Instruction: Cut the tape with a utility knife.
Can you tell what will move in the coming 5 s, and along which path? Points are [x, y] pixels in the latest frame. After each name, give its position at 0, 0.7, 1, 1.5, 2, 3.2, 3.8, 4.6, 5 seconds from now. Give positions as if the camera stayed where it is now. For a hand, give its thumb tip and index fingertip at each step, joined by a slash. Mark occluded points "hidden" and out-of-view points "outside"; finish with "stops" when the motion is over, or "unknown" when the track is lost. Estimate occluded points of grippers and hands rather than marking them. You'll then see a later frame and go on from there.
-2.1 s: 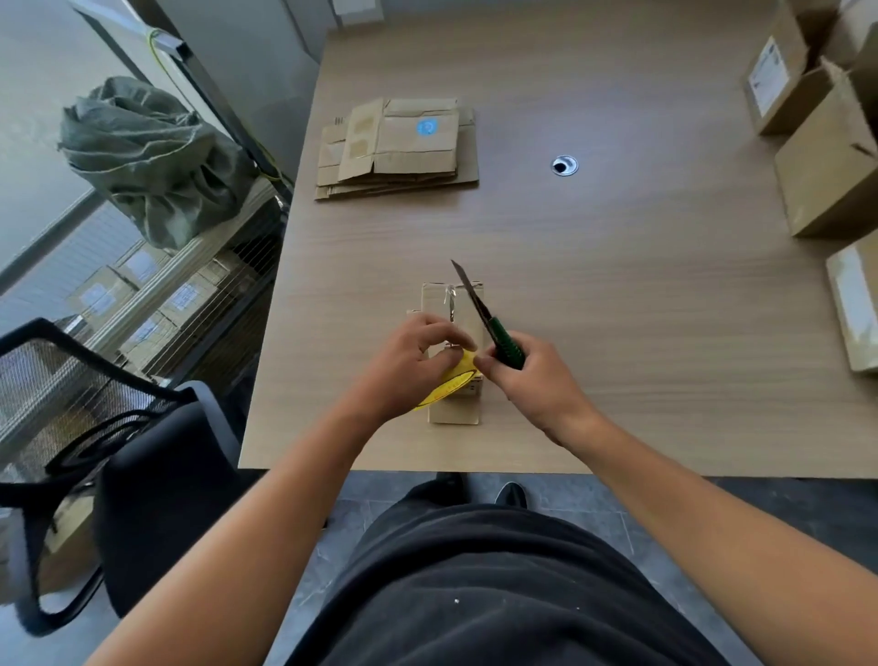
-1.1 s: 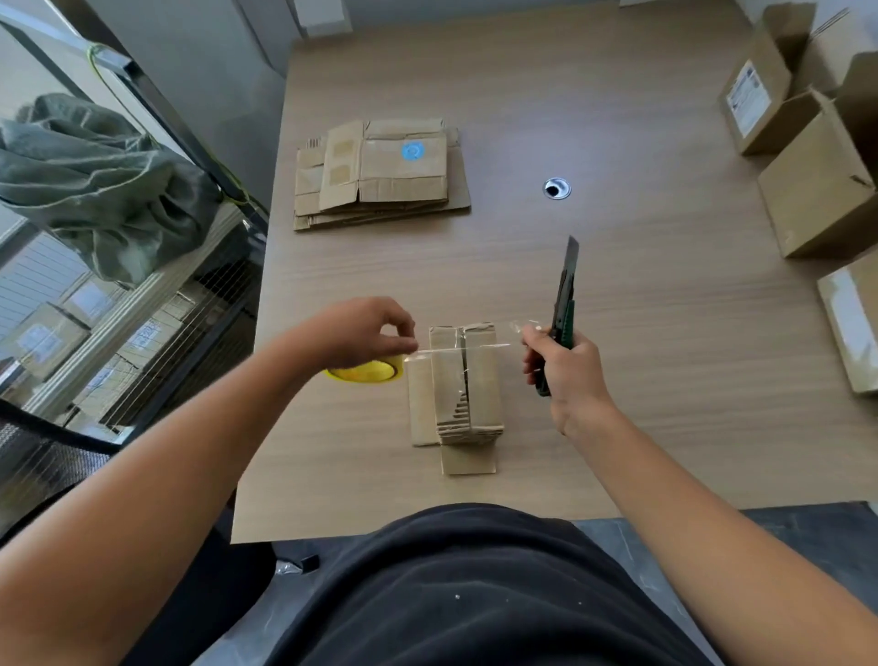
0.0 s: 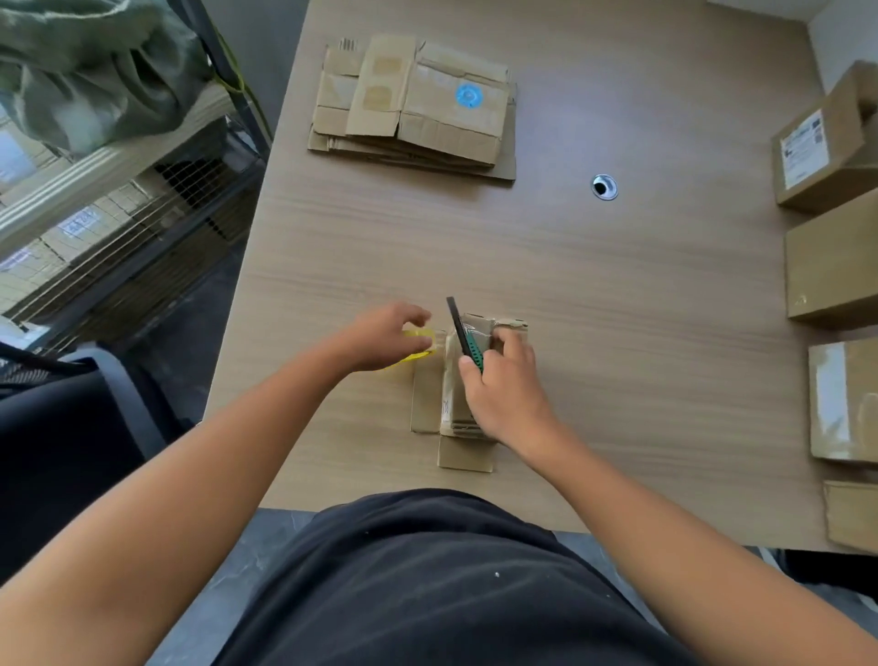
yellow tape roll: [414, 346] [402, 328] [453, 412] [531, 479] [405, 455] [424, 434] [371, 412] [421, 459] [462, 444]
green utility knife: [471, 349] [462, 365] [536, 374] [588, 406] [588, 406] [494, 438] [515, 439] [487, 428] [526, 413]
small cardboard box with white label: [476, 382] [474, 386] [474, 382] [474, 382] [474, 382] [492, 380] [506, 367] stops
left hand: [430, 339]/[427, 323] [424, 331]/[420, 333] [463, 375]/[479, 385] [544, 457]/[523, 414] [452, 432]/[455, 432] [445, 417]/[442, 394] [390, 372]/[388, 369] [428, 426]/[433, 431] [461, 432]/[461, 420]
right hand: [468, 357]/[479, 373] [445, 353]/[451, 370] [493, 390]/[506, 391] [549, 434]/[563, 446] [557, 415]/[560, 431] [487, 432]/[493, 445] [508, 431]/[500, 468] [454, 442]/[456, 440] [493, 426]/[500, 431]

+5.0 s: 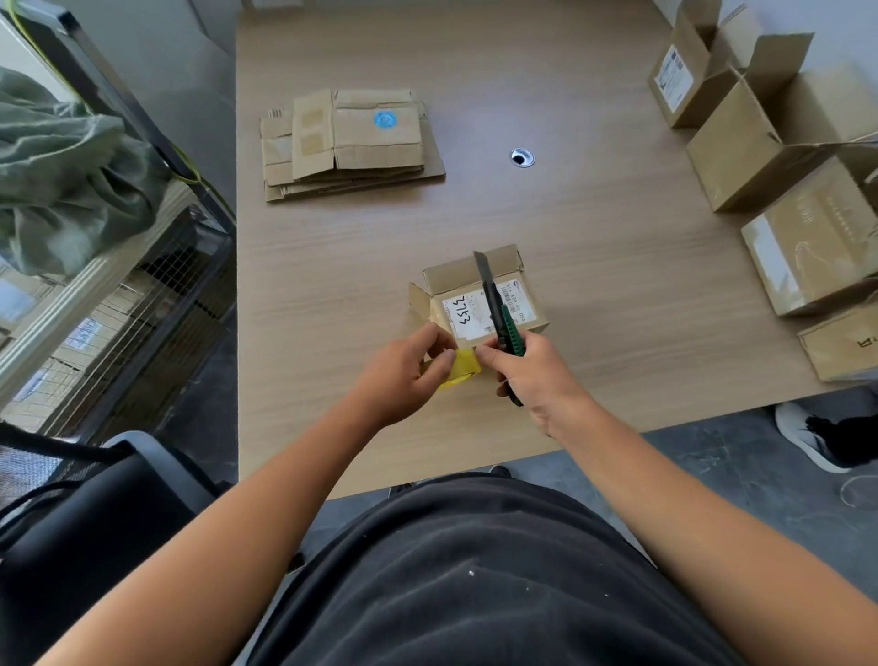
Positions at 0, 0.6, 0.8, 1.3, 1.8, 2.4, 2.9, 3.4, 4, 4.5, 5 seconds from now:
yellow tape roll: [457, 367] [439, 342] [441, 331] [393, 328] [310, 321] [280, 335] [289, 331] [303, 330] [306, 331] [311, 287] [284, 298]
green utility knife: [501, 325] [545, 321] [546, 299] [447, 218] [343, 222] [344, 262] [392, 263] [412, 292] [378, 289] stops
small cardboard box with white label: [481, 303] [490, 300] [491, 286] [444, 248] [371, 263] [345, 277] [352, 282] [352, 282] [363, 287] [357, 284] [355, 280]
left hand: [452, 355]/[451, 350] [496, 325]/[470, 295] [481, 297]/[470, 299] [399, 276]/[413, 283] [317, 276]/[344, 280] [296, 302]/[317, 266] [331, 301]/[332, 296] [351, 305]/[333, 298] [353, 303]/[341, 296] [330, 272]/[332, 264] [313, 293]/[304, 293]
right hand: [478, 346]/[485, 347] [507, 334]/[514, 331] [513, 315]/[514, 316] [420, 253]/[429, 252] [350, 256]/[358, 257] [342, 289]/[343, 286] [376, 288]/[378, 290] [386, 305]/[391, 303] [361, 306]/[376, 299] [364, 299]/[374, 308] [362, 295]/[377, 304]

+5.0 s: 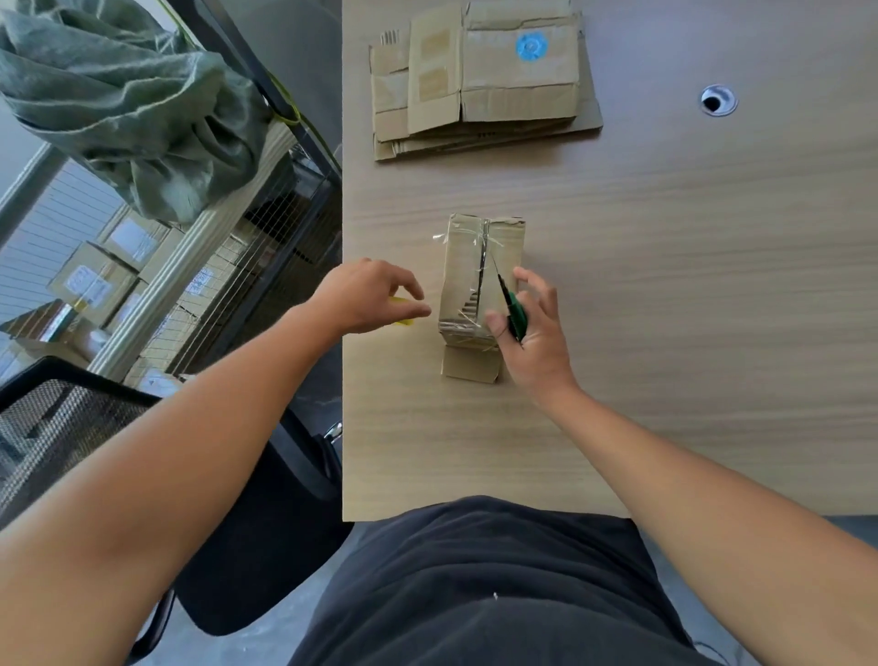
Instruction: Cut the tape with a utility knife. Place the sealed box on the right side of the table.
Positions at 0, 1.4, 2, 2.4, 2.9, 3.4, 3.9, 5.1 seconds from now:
yellow tape roll: [402, 310] [478, 358] [408, 421] [364, 459] [382, 459] stops
green utility knife: [513, 306] [556, 373] [549, 382] [526, 433] [463, 429] [467, 435] [500, 469] [500, 469]
small cardboard box with white label: [480, 284] [528, 287] [530, 281] [547, 283] [547, 283] [547, 283] [547, 283] [545, 274]
left hand: [434, 305]/[421, 297] [492, 367]/[477, 352] [481, 381]/[471, 386] [406, 472]/[411, 464] [419, 475]/[423, 470] [430, 467]/[423, 444] [440, 469]/[419, 426] [510, 255]/[482, 233]
right hand: [491, 311]/[507, 322] [546, 371]/[565, 373] [545, 384]/[560, 382] [525, 442]/[542, 430] [474, 451]/[482, 410] [469, 449]/[481, 403] [506, 459]/[511, 406] [562, 245]/[555, 216]

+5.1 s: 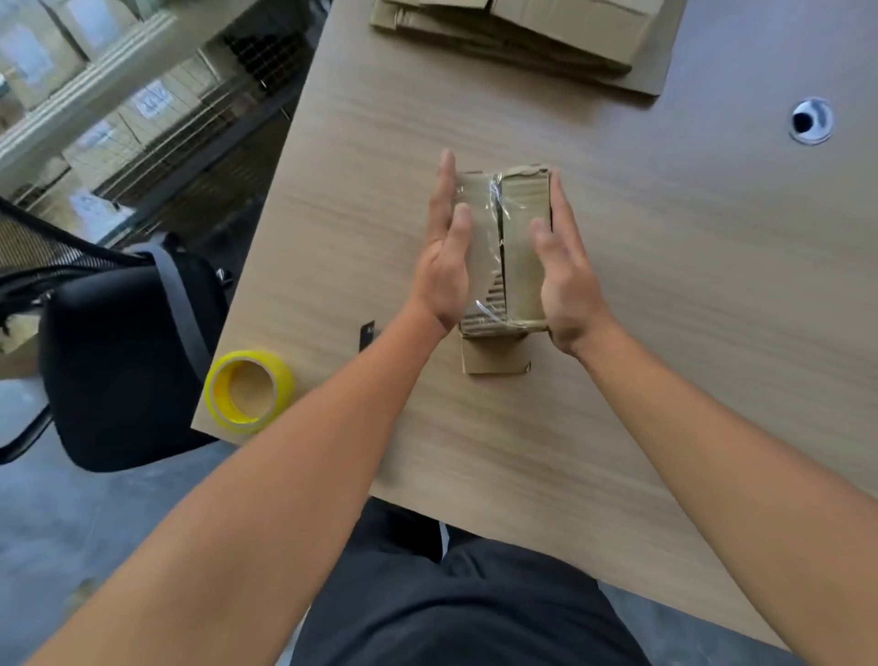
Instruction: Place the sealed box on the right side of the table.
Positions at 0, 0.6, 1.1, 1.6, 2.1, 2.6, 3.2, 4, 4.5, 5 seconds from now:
small cardboard box with white label: [502, 254] [516, 260] [505, 266] [529, 304] [517, 334] [502, 390] [496, 432] [491, 425] [680, 361] outside
left hand: [466, 213]/[449, 172] [484, 207]/[479, 202] [450, 200]/[448, 150] [496, 232]/[468, 247] [461, 269]/[487, 253] [455, 310]/[431, 323] [437, 390]/[449, 354] [495, 374]/[498, 328] [643, 394]/[668, 383] outside
right hand: [530, 227]/[543, 188] [497, 287]/[568, 218] [490, 295]/[538, 232] [574, 319]/[614, 309] [621, 326]/[607, 317] [595, 460]/[642, 420] [551, 489]/[563, 479] [502, 472]/[562, 436] [726, 438]/[793, 409] outside

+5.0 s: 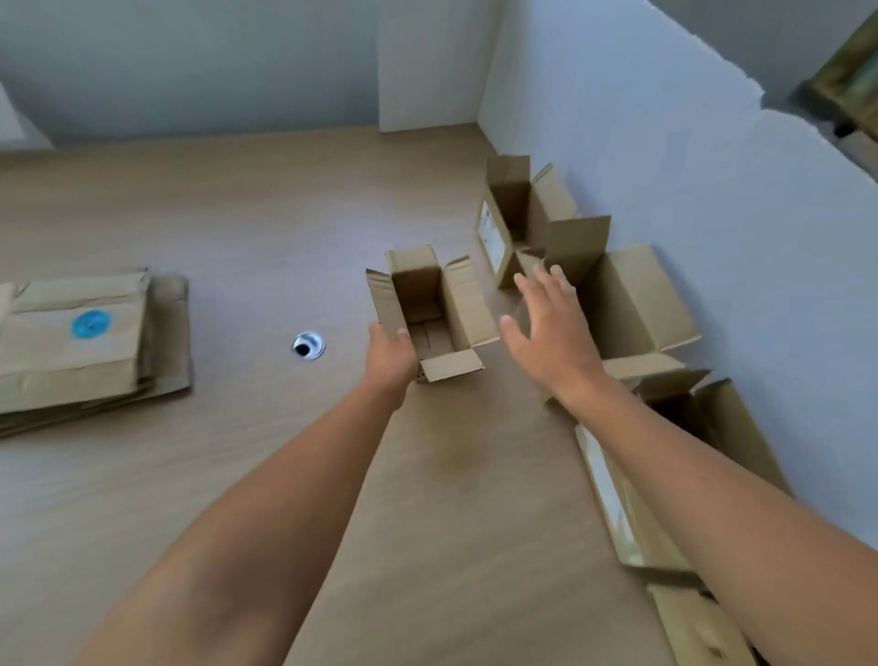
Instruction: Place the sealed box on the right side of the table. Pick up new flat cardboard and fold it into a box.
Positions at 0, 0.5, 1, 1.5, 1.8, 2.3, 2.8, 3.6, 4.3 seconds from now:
small cardboard box with white label: [429, 313] [456, 241] [461, 245] stops
cardboard box with blue round sticker: [66, 338] [66, 338] [66, 338] [75, 335] [68, 331] [122, 497] outside outside outside
left hand: [398, 331]/[394, 333] [431, 231]/[417, 240] [222, 286]/[209, 263] outside outside [16, 574]/[13, 508] outside outside outside
right hand: [507, 314]/[522, 274] [495, 252]/[506, 219] [278, 295]/[289, 260] [93, 351]/[127, 307] [64, 343]/[103, 290] [146, 464]/[179, 426] outside/[241, 633] outside outside

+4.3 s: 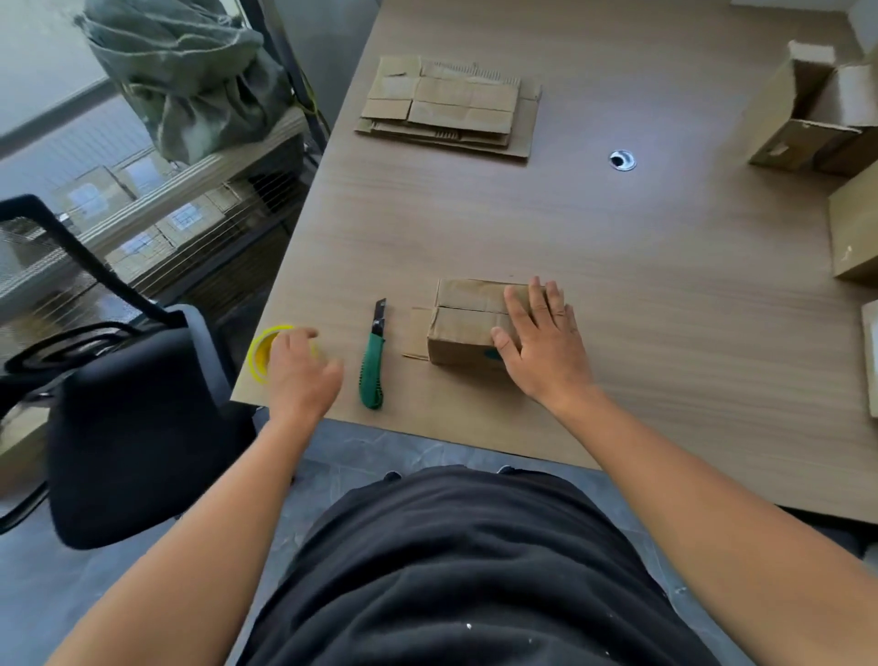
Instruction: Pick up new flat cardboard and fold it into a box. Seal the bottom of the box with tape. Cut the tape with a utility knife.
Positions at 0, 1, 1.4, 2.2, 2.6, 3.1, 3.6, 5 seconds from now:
yellow tape roll: [280, 354] [447, 285] [444, 298] [445, 294] [445, 294] [397, 312] [401, 314] [415, 314]
green utility knife: [372, 356] [372, 356] [372, 356] [372, 356] [372, 356] [372, 356] [372, 356] [445, 308]
cardboard box with blue round sticker: [491, 323] [486, 311] [482, 314] [490, 310] [483, 311] [471, 312] [454, 306] [466, 311]
left hand: [333, 362]/[314, 338] [446, 318]/[460, 294] [464, 327]/[455, 311] [464, 322]/[463, 306] [490, 287]/[476, 264] [432, 291]/[416, 276] [433, 293]/[427, 287] [414, 283]/[406, 291]
right hand: [500, 327]/[515, 285] [482, 327]/[493, 293] [501, 302]/[504, 306] [545, 286]/[547, 264] [505, 291]/[516, 261] [501, 294]/[509, 262] [444, 310]/[463, 283] [428, 309]/[448, 316]

